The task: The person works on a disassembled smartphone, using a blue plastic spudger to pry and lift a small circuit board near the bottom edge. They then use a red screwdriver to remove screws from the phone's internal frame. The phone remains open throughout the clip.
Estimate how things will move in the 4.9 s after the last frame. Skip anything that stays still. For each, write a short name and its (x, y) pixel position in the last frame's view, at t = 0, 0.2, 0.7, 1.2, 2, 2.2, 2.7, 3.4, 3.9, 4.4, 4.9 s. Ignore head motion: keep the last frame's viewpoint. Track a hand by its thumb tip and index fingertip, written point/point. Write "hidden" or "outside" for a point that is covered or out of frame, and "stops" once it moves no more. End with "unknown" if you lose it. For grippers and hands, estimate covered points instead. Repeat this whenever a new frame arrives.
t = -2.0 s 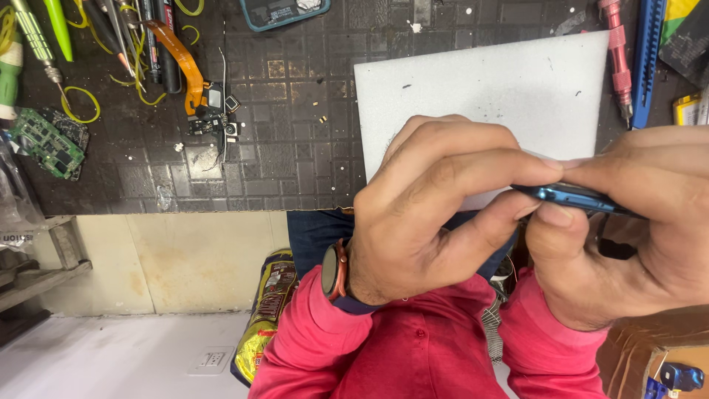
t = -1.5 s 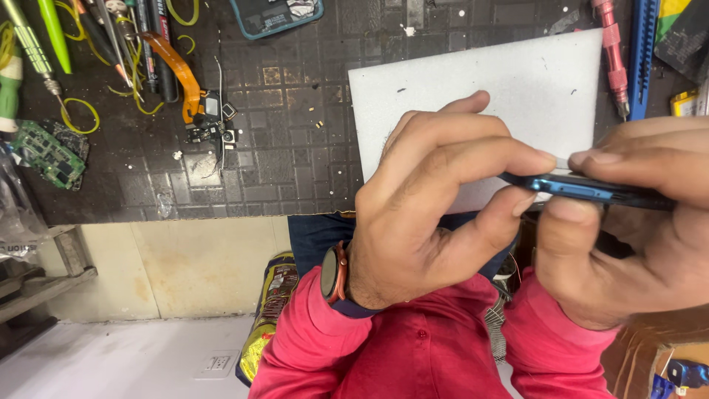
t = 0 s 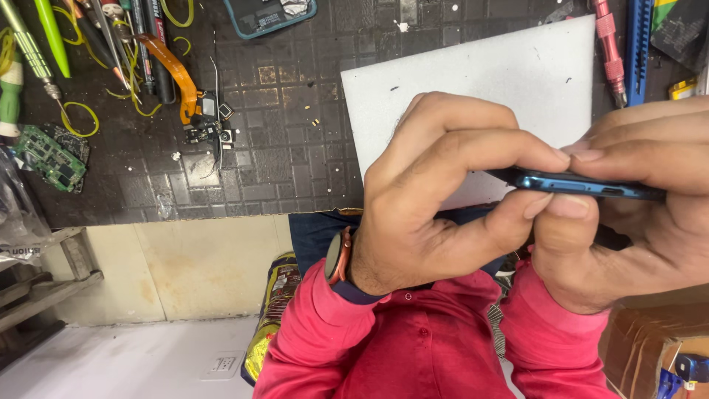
opened blue smartphone: (576, 184) (575, 184) (589, 172) (600, 184) (612, 185) (623, 189) (620, 169) (626, 178) (607, 191) (595, 199) (603, 179)
left hand: (550, 193)/(535, 159) (553, 195)/(532, 157) (539, 173)/(528, 145) (610, 193)/(591, 152) (622, 204)/(598, 164) (629, 210)/(609, 166) (569, 185)/(575, 143) (591, 188)/(598, 146) (574, 203)/(564, 165) (568, 202)/(556, 170) (557, 186)/(547, 141)
right hand: (561, 184)/(594, 138) (562, 178)/(595, 132) (599, 188)/(624, 133) (674, 211)/(676, 152) (691, 188)/(672, 163) (699, 184)/(678, 159) (666, 195)/(673, 162) (617, 207)/(658, 163) (602, 217)/(665, 163) (577, 224)/(664, 167) (586, 221)/(675, 164)

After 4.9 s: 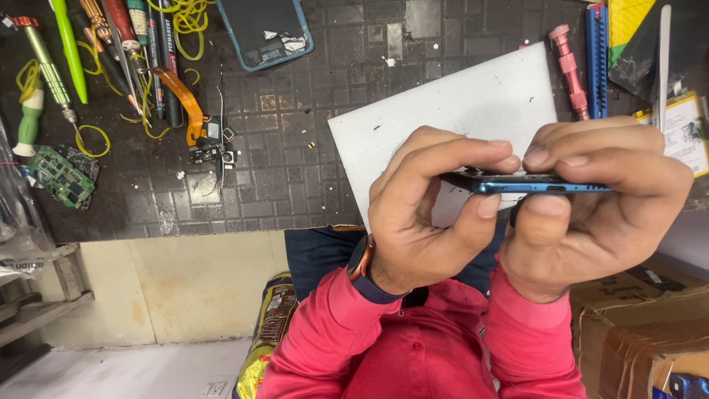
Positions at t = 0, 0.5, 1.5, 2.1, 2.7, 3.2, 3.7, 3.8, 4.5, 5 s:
opened blue smartphone: (530, 183) (533, 189) (532, 190) (522, 192) (525, 157) (574, 123) (476, 199) (456, 221) (436, 283) (442, 296)
white foam pad: (450, 140) (450, 140) (450, 140) (450, 140) (450, 140) (433, 132) (428, 127) stops
small black speaker module: hidden hidden hidden hidden (524, 183) (547, 209) (573, 239) (566, 251) (519, 339) (522, 324)
left hand: (498, 191)/(487, 154) (514, 196)/(505, 170) (529, 204)/(514, 172) (534, 203)/(518, 177) (495, 251)/(406, 132) (414, 209)/(386, 155) (468, 287)/(395, 137) (480, 272)/(426, 142) (464, 295)/(450, 231) (481, 303)/(458, 270)
right hand: (515, 215)/(583, 171) (521, 216)/(584, 173) (534, 211)/(579, 177) (543, 206)/(579, 176) (583, 178)/(588, 170) (675, 142)/(663, 145) (575, 235)/(565, 175) (565, 258)/(557, 196) (557, 285)/(537, 254) (559, 274)/(529, 268)

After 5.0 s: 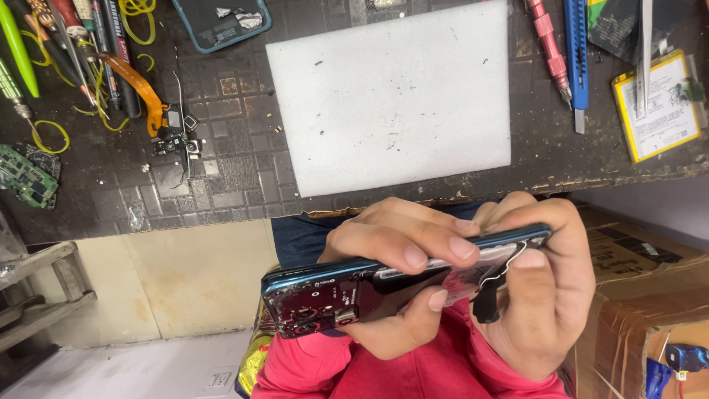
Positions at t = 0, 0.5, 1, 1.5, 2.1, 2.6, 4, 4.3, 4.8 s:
opened blue smartphone: (404, 279) (402, 288) (409, 291) (384, 243) (383, 268) (373, 251) (397, 275) (397, 282) (400, 288)
small black speaker module: (485, 304) (488, 309) (496, 308) (479, 308) (483, 314) (475, 287) (500, 316) (486, 314) (486, 321)
left hand: (445, 284)/(411, 251) (445, 292)/(412, 268) (454, 292)/(421, 271) (401, 263)/(390, 198) (405, 269)/(393, 207) (395, 245)/(372, 195) (421, 275)/(399, 235) (430, 280)/(407, 242) (433, 290)/(411, 258)
right hand: (525, 249)/(497, 245) (527, 249)/(494, 249) (536, 242)/(505, 248) (529, 256)/(491, 246) (496, 270)/(477, 246) (477, 278)/(454, 229) (523, 260)/(481, 244) (520, 253)/(484, 247) (519, 265)/(493, 259)

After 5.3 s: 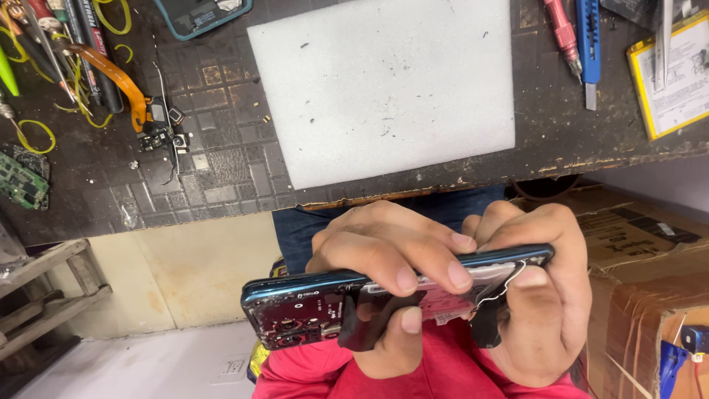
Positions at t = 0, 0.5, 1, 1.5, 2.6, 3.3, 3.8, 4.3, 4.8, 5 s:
opened blue smartphone: (393, 297) (357, 210) (357, 192) (357, 195) (443, 130) (419, 59) (414, 67) (414, 84) (534, 63) (447, 85)
small black speaker module: (486, 327) (470, 294) (443, 299) (443, 303) hidden hidden hidden hidden hidden hidden
left hand: (429, 300)/(404, 271) (367, 240)/(391, 173) (330, 221)/(388, 152) (327, 222)/(391, 158) (431, 127)/(421, 74) (408, 18)/outside (409, 32)/outside (399, 47)/outside (315, 82)/(255, 17) (293, 157)/(227, 114)
right hand: (523, 266)/(497, 254) (496, 239)/(472, 228) (487, 277)/(473, 246) (486, 284)/(474, 259) (486, 125)/(504, 103) (458, 24)/outside (461, 36)/outside (477, 52)/(512, 15) outside (543, 30)/(558, 9)

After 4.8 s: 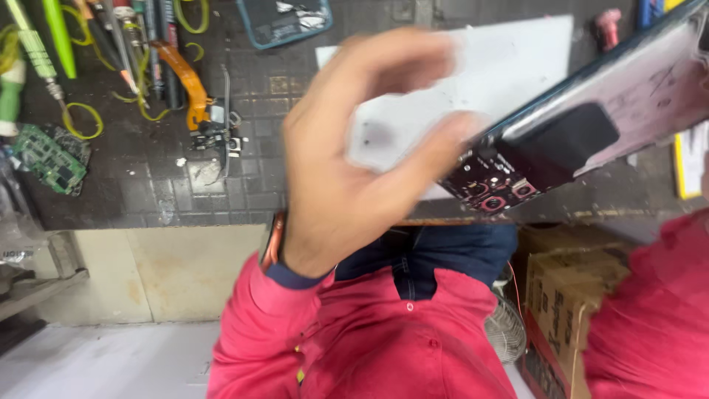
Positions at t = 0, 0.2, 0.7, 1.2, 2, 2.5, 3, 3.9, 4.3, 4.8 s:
opened blue smartphone: (587, 127) (515, 136) (468, 143) (456, 158) (440, 148) (447, 183) (449, 167) stops
white foam pad: (445, 111) (445, 111) (445, 111) (449, 138) (440, 95) (450, 120) (448, 139) stops
small black speaker module: hidden hidden (561, 147) (547, 171) (525, 175) (523, 217) (528, 190) (515, 195) (516, 196) (520, 192)
left hand: (457, 132)/(417, 71) (392, 185)/(343, 140) (386, 172)/(371, 137) (355, 151)/(354, 121) (347, 174)/(342, 120) (459, 90)/(451, 34) (467, 130)/(473, 80) (480, 197)/(525, 153) (477, 197)/(531, 160) (482, 192)/(529, 162)
right hand: (630, 82)/(622, 68) (608, 105)/(622, 90) (596, 130)/(575, 106) (505, 219)/(559, 127) (472, 196)/(513, 111) (481, 229)/(523, 153) (486, 218)/(526, 128) (498, 225)/(495, 206) (504, 222)/(508, 211) (496, 229)/(504, 203)

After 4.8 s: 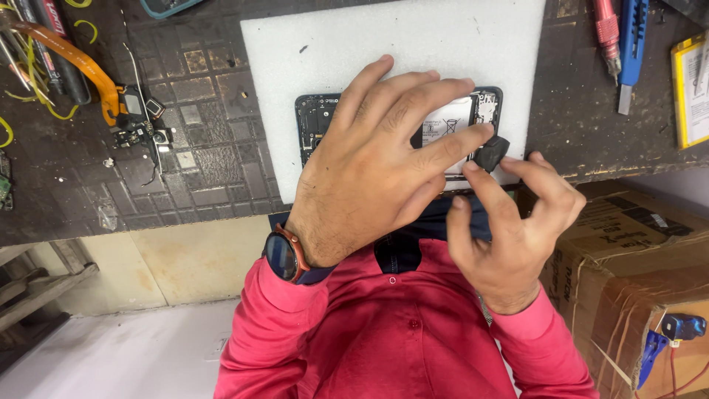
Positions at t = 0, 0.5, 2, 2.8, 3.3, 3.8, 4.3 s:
small black speaker module: (491, 153) (490, 151) (489, 161) (488, 159) (476, 163) (484, 160) hidden
left hand: (441, 161)/(488, 121) (435, 157)/(481, 106) (436, 159)/(473, 95) (439, 151)/(472, 100) (438, 152)/(473, 98) (437, 155)/(468, 102) (435, 158)/(474, 103)
right hand: (467, 197)/(471, 170) (467, 197)/(470, 170) (468, 157)/(507, 139) (468, 172)/(509, 126) (461, 173)/(480, 131) (460, 176)/(502, 123) (456, 175)/(472, 126)

